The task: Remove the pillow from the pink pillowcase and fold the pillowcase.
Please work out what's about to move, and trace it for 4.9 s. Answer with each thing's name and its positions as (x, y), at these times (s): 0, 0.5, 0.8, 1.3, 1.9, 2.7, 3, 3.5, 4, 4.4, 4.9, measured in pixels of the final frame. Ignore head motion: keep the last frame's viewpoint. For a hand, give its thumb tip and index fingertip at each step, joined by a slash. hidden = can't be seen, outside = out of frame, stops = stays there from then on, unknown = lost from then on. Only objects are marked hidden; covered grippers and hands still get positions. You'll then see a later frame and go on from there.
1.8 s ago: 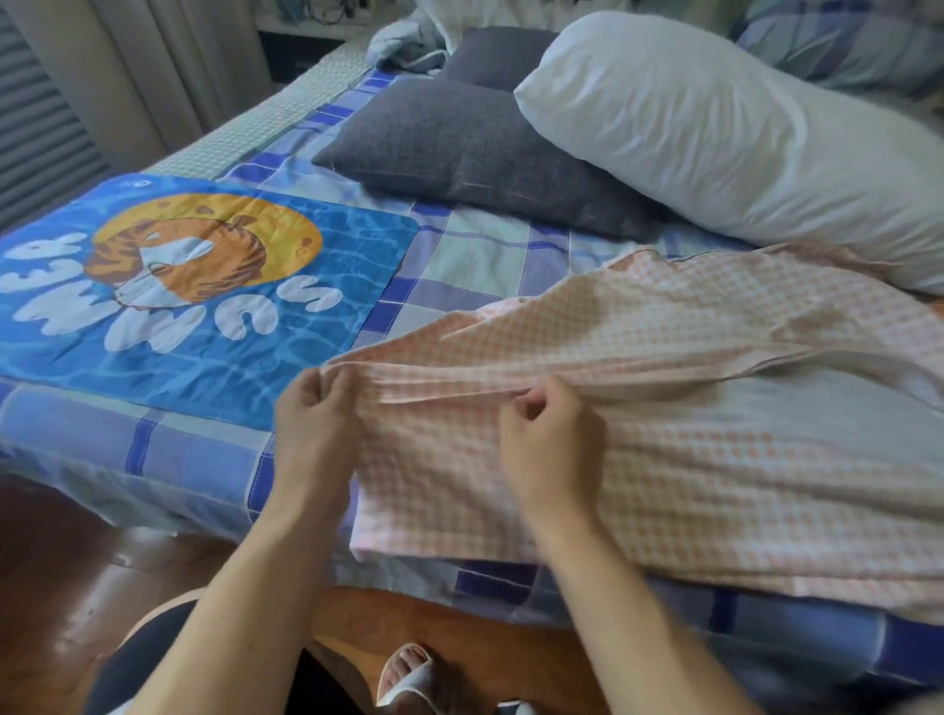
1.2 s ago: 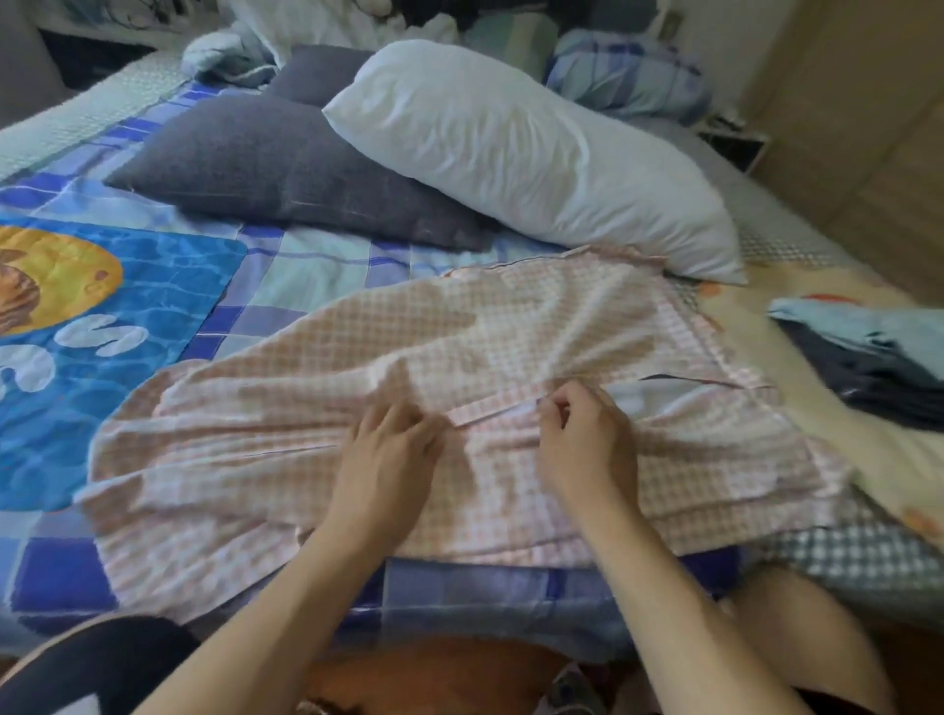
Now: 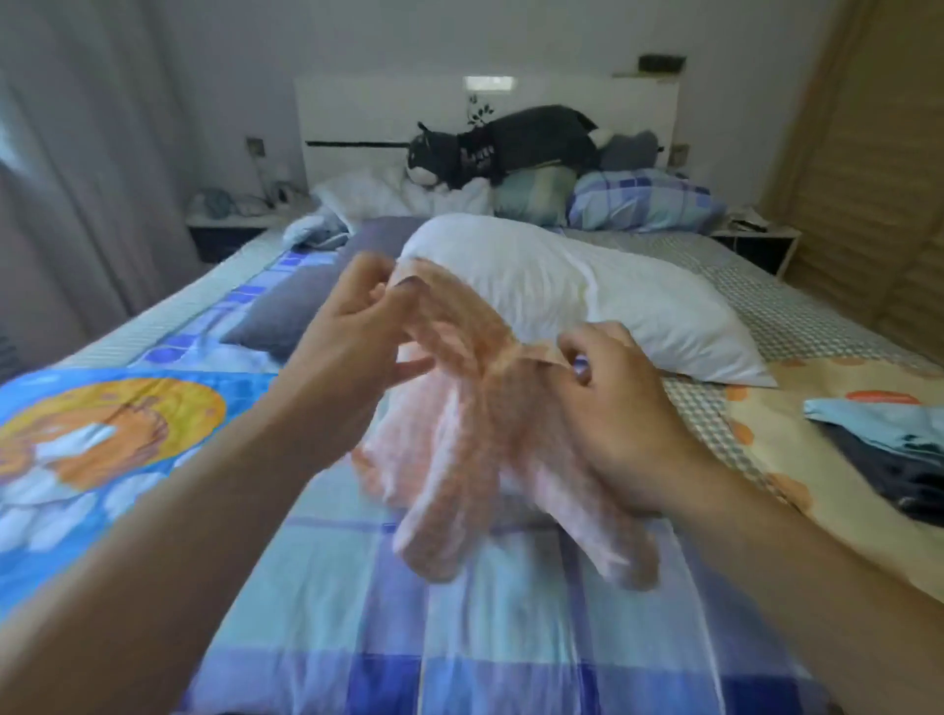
pink checked pillowcase: (479, 427) (189, 442) (286, 445) (418, 530) (441, 540) (412, 549) (413, 549) (419, 543) (418, 543) (415, 540) (410, 549)
left hand: (434, 291)/(430, 297) (187, 302)/(208, 271) (230, 384)/(259, 330) (337, 517)/(341, 465) (503, 542)/(510, 494) (565, 515)/(567, 534) (548, 498)/(550, 521) (534, 485)/(537, 506) (539, 488)/(543, 505) (532, 487)/(531, 503) (563, 543)/(561, 520)
right hand: (541, 361)/(554, 381) (311, 351)/(306, 329) (321, 416)/(311, 395) (562, 491)/(543, 477) (588, 529)/(568, 507) (559, 545)/(576, 550) (556, 541)/(550, 529) (553, 542)/(553, 532) (565, 566)/(536, 549) (582, 533)/(577, 524) (585, 541)/(575, 510)

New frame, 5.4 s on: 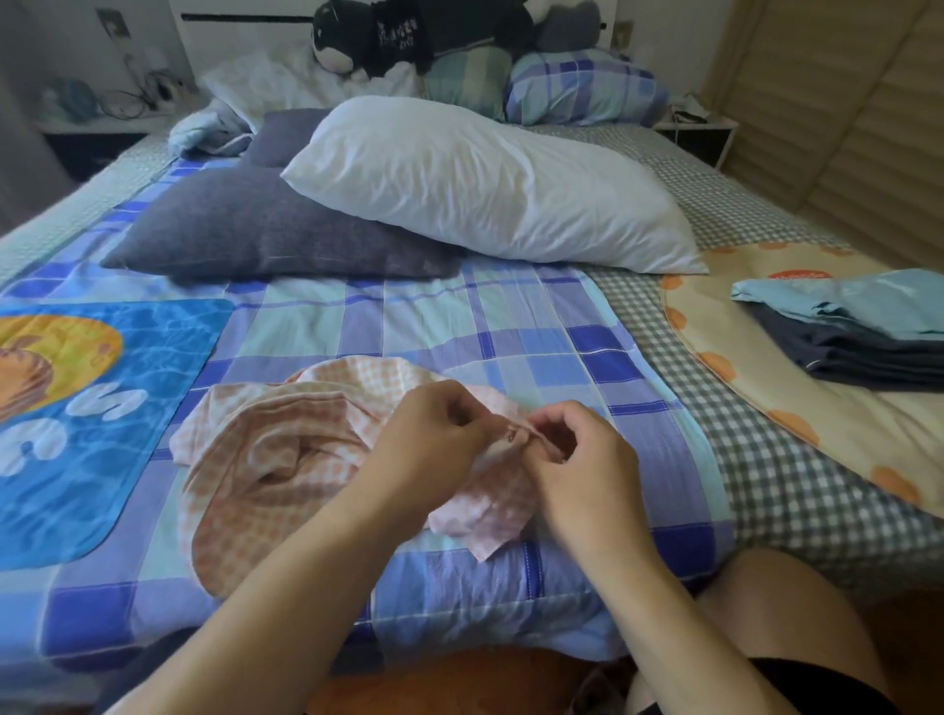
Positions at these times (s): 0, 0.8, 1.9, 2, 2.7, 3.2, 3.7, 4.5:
pink checked pillowcase: (342, 457) (336, 462) (326, 461) (331, 459) (334, 465) (343, 472) (344, 490) (332, 473)
left hand: (508, 418)/(492, 432) (478, 423)/(471, 411) (481, 447)/(486, 455) (481, 446)/(489, 450) (476, 449)/(486, 447) (506, 455)/(505, 438) (456, 420)/(485, 428) (477, 466)/(480, 448)
right hand: (518, 430)/(524, 427) (503, 434)/(507, 432) (499, 461)/(500, 461) (495, 454)/(500, 461) (520, 444)/(521, 440) (521, 437)/(526, 435) (498, 437)/(498, 442) (462, 428)/(455, 435)

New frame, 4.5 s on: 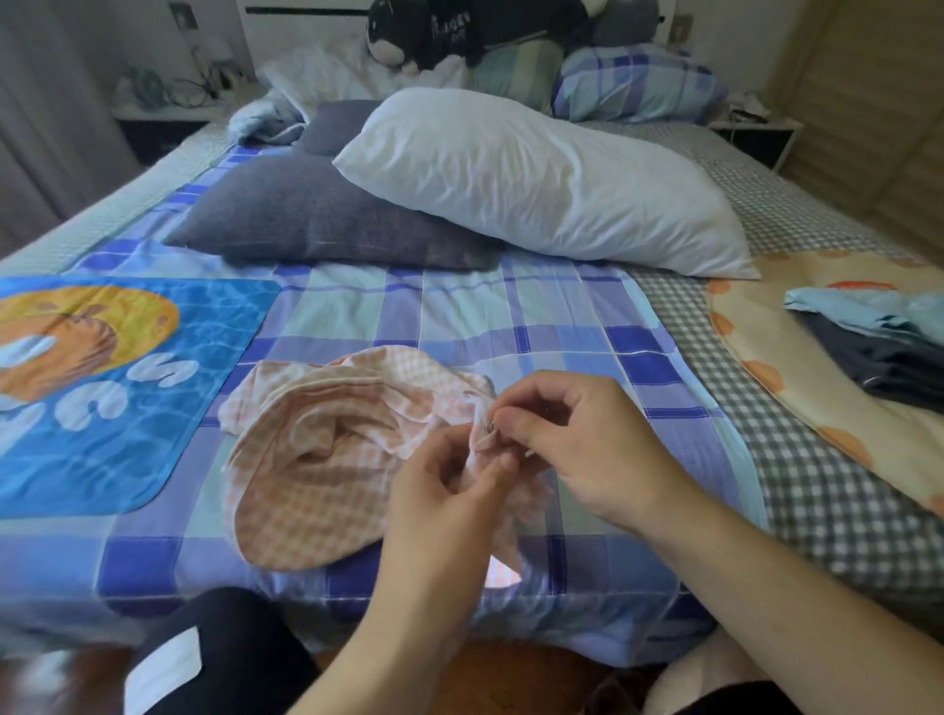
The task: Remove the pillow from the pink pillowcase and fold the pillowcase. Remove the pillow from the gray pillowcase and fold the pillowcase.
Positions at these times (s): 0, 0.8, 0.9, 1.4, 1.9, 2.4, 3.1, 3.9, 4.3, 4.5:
pink checked pillowcase: (369, 450) (368, 449) (369, 448) (374, 443) (462, 396) (314, 352) (122, 369) stops
plain white pillow: (543, 184) (543, 184) (543, 184) (543, 184) (543, 184) (543, 184) (543, 184) (549, 161) (594, 182) (573, 171)
left hand: (512, 454)/(516, 436) (482, 413)/(503, 471) (484, 417)/(504, 472) (477, 414)/(517, 441) (356, 421)/(341, 388) (195, 339)/(210, 325) (271, 361)/(277, 337) (384, 335)/(377, 315) stops
right hand: (498, 416)/(492, 422) (505, 487)/(495, 497) (510, 490)/(503, 502) (526, 491)/(516, 430) (699, 290)/(663, 251) (205, 427)/(161, 383) (420, 339)/(401, 334) (536, 147)/(531, 139) (591, 200)/(597, 200) (537, 172)/(536, 161)

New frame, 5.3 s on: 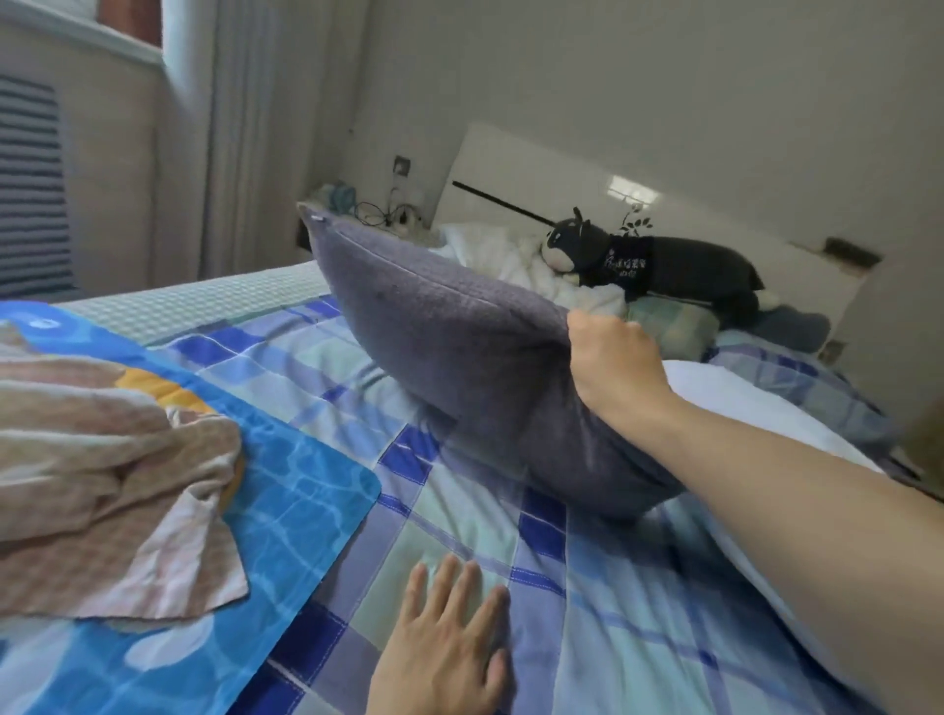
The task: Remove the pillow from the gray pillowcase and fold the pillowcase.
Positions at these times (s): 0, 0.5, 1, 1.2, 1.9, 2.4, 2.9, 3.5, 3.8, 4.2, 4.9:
gray zippered pillowcase: (487, 369) (468, 245) hidden outside outside outside outside outside outside outside outside
left hand: (502, 676)/(494, 613) outside unknown
right hand: (595, 345)/(580, 339) (814, 212)/(761, 183) unknown

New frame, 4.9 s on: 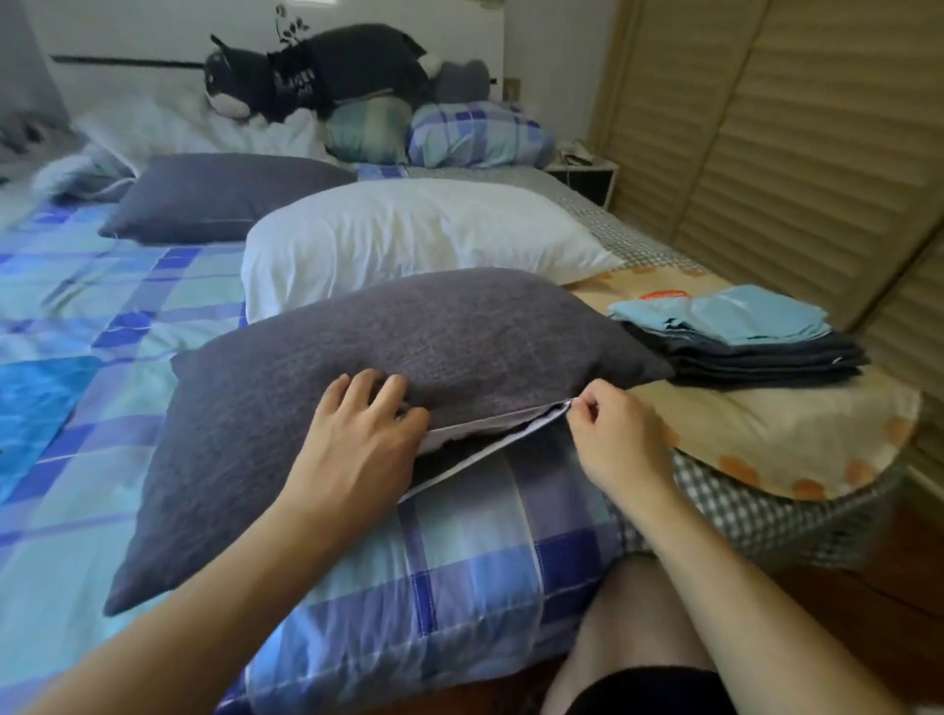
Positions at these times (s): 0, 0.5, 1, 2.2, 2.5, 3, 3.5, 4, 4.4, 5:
gray zippered pillowcase: (398, 391) (401, 394) (413, 395) (323, 340) (327, 340) (325, 342) (351, 338) (326, 334) (383, 304) (417, 303)
white pillow with red piping: hidden hidden hidden (358, 426) (289, 442) (340, 455) (368, 463) (333, 439) (405, 422) (421, 496)
left hand: (405, 429)/(400, 435) (361, 465)/(349, 450) (194, 574)/(117, 564) (162, 447)/(182, 481) (145, 457)/(146, 482) (183, 465)/(176, 454) (194, 470)/(199, 476) (163, 467)/(165, 480) (229, 447)/(234, 452) (279, 480)/(301, 489)
right hand: (580, 401)/(590, 426) (654, 385)/(652, 397) (525, 417)/(535, 363) (200, 596)/(183, 498) (254, 460)/(279, 472) (390, 444)/(393, 462) (218, 597)/(221, 500) (297, 478)/(268, 498) (520, 407)/(498, 410) (287, 403)/(267, 324)

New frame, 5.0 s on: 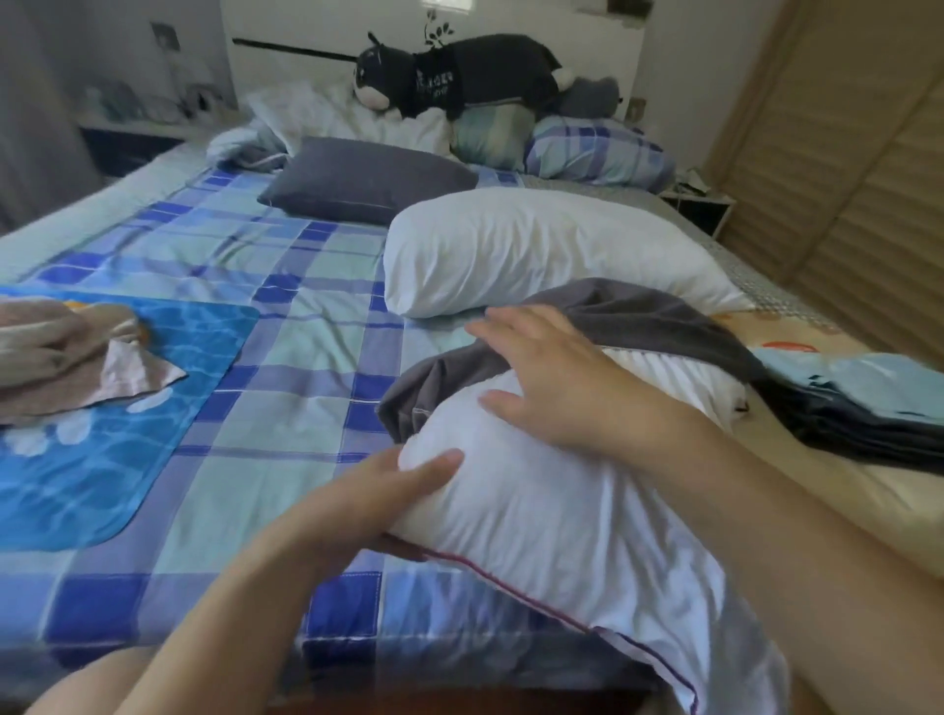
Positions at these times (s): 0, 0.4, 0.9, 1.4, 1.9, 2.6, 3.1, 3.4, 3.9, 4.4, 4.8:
gray zippered pillowcase: (612, 321) (621, 302) (636, 347) (676, 362) (751, 422) (755, 455) (580, 331) (580, 331) (580, 331) (752, 410) (700, 311)
white pillow with red piping: (590, 501) (427, 409) (403, 390) (398, 386) (418, 368) (443, 374) (384, 251) (271, 128) (276, 236) stops
left hand: (464, 457)/(465, 468) (242, 280)/(230, 269) (509, 243)/(494, 239) (495, 261)/(445, 289) (537, 304)/(516, 266) (372, 452)/(316, 349) (109, 189)/(87, 166) (98, 135)/(39, 96) (314, 421)/(318, 389) (432, 471)/(441, 462) (515, 423)/(510, 385)
right hand: (475, 390)/(465, 315) (591, 169)/(592, 174) (699, 179)/(704, 253) (811, 322)/(837, 340) (757, 326)/(796, 295) (701, 358)/(714, 336) (527, 152)/(550, 136) (392, 126)/(425, 129) (454, 339)/(451, 312) (732, 420)/(721, 405) (680, 130)/(672, 101)

